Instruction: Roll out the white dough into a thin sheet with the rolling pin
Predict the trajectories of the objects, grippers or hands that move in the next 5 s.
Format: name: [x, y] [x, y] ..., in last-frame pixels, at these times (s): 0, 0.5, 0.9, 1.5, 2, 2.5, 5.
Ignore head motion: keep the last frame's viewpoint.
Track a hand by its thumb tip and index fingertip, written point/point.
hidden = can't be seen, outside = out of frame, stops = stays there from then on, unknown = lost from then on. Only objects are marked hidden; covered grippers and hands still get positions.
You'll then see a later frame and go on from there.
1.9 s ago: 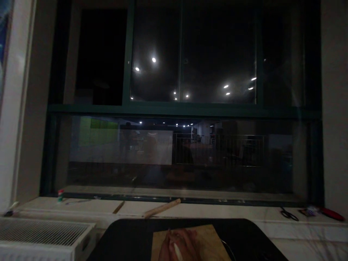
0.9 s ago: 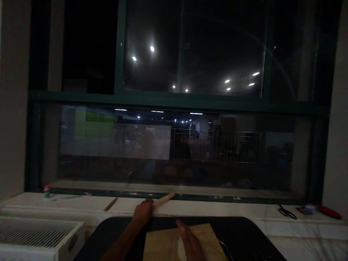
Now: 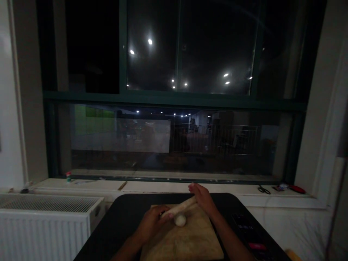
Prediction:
wooden rolling pin: [178, 209] [179, 211] [181, 215] [182, 227] [180, 218] [179, 210] [181, 205]
white dough: [180, 220] [180, 220] [181, 218] [181, 218] [182, 217] [181, 216] [181, 205]
left hand: [172, 214]/[173, 213] [171, 200]/[173, 205] [171, 203]/[174, 199] [171, 216]/[175, 210] [168, 212]/[173, 206] [167, 203]/[169, 199] [174, 189]/[170, 196]
right hand: [194, 183]/[188, 188] [181, 194]/[183, 203] [188, 203]/[186, 202] [193, 216]/[189, 212] [188, 203]/[188, 207] [187, 197]/[184, 199] [189, 191]/[191, 197]

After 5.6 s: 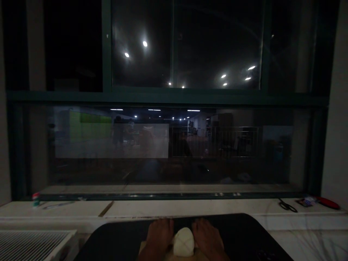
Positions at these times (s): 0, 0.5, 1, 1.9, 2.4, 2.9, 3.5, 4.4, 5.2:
wooden rolling pin: [184, 246] [185, 253] outside outside outside outside outside outside outside
white dough: [184, 243] [185, 257] outside outside outside outside outside outside [177, 260]
left hand: [169, 221]/[169, 225] [170, 239]/[175, 233] outside/[176, 245] outside [188, 253]/[184, 244] [173, 260]/outside outside/[171, 242] [163, 249]/[167, 234] [165, 259]/[170, 237]
right hand: [199, 227]/[194, 228] [200, 244]/[194, 236] outside/[197, 250] outside outside outside [183, 258]/[182, 254] [190, 257]/[185, 238] [192, 255]/[184, 244]

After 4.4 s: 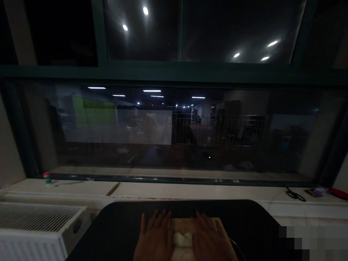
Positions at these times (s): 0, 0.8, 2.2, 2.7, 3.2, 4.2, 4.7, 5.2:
wooden rolling pin: [183, 254] [185, 254] [182, 195] [183, 201] [183, 214] outside outside [187, 230]
white dough: [183, 243] [184, 242] [182, 200] [182, 204] [183, 208] outside [189, 260] [187, 237]
wooden cutting board: [188, 245] [188, 245] [184, 210] [185, 218] [188, 216] [194, 252] stops
left hand: [169, 230]/[173, 216] [171, 240]/[176, 219] unknown
right hand: [195, 237]/[190, 220] [198, 237]/[190, 226] [186, 179]/[190, 182] [192, 188]/[191, 188] [196, 205]/[194, 201] outside outside/[201, 242] [199, 214]/[197, 213]

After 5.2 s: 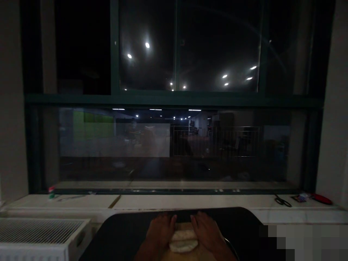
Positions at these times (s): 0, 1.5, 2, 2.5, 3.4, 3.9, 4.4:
wooden rolling pin: [184, 235] outside [183, 253] [182, 232] [183, 243] outside [185, 251]
white dough: [184, 241] [184, 255] [183, 250] [184, 241] [184, 249] stops
left hand: [174, 214]/[172, 219] outside/[173, 250] [173, 246]/[176, 233] [174, 215]/[176, 211] [172, 235]/[174, 219] outside/[175, 253] [177, 247]/[178, 233]
right hand: [194, 220]/[193, 220] outside [192, 246]/[190, 232] [190, 215]/[189, 218] [195, 234]/[194, 228] outside [194, 238]/[190, 230]

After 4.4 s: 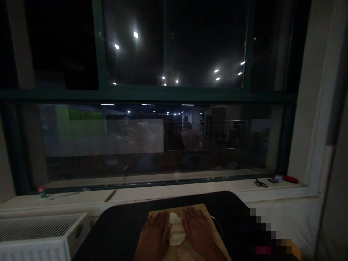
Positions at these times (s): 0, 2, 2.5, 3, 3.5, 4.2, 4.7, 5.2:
wooden rolling pin: [177, 229] [183, 208] [183, 208] [174, 234] [178, 236] [178, 246] [178, 245] [177, 239]
right hand: [185, 218]/[182, 212] [199, 215]/[194, 206] [198, 213]/[194, 208] [192, 216]/[191, 225] [192, 226]/[188, 224] [191, 238]/[187, 231] [191, 239]/[188, 233] [189, 230]/[188, 227]

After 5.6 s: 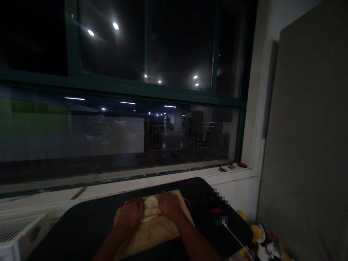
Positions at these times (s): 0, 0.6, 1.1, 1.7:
wooden rolling pin: [151, 212] [151, 199] [150, 200] [149, 208]
white dough: [151, 208] [151, 197] [151, 198] [149, 201]
left hand: [140, 205]/[143, 203] [142, 193]/[143, 193] [143, 190]/[144, 189] [138, 202]/[141, 193]
right hand: [161, 198]/[160, 198] [160, 189]/[160, 190] [160, 188]/[160, 188] [160, 200]/[159, 197]

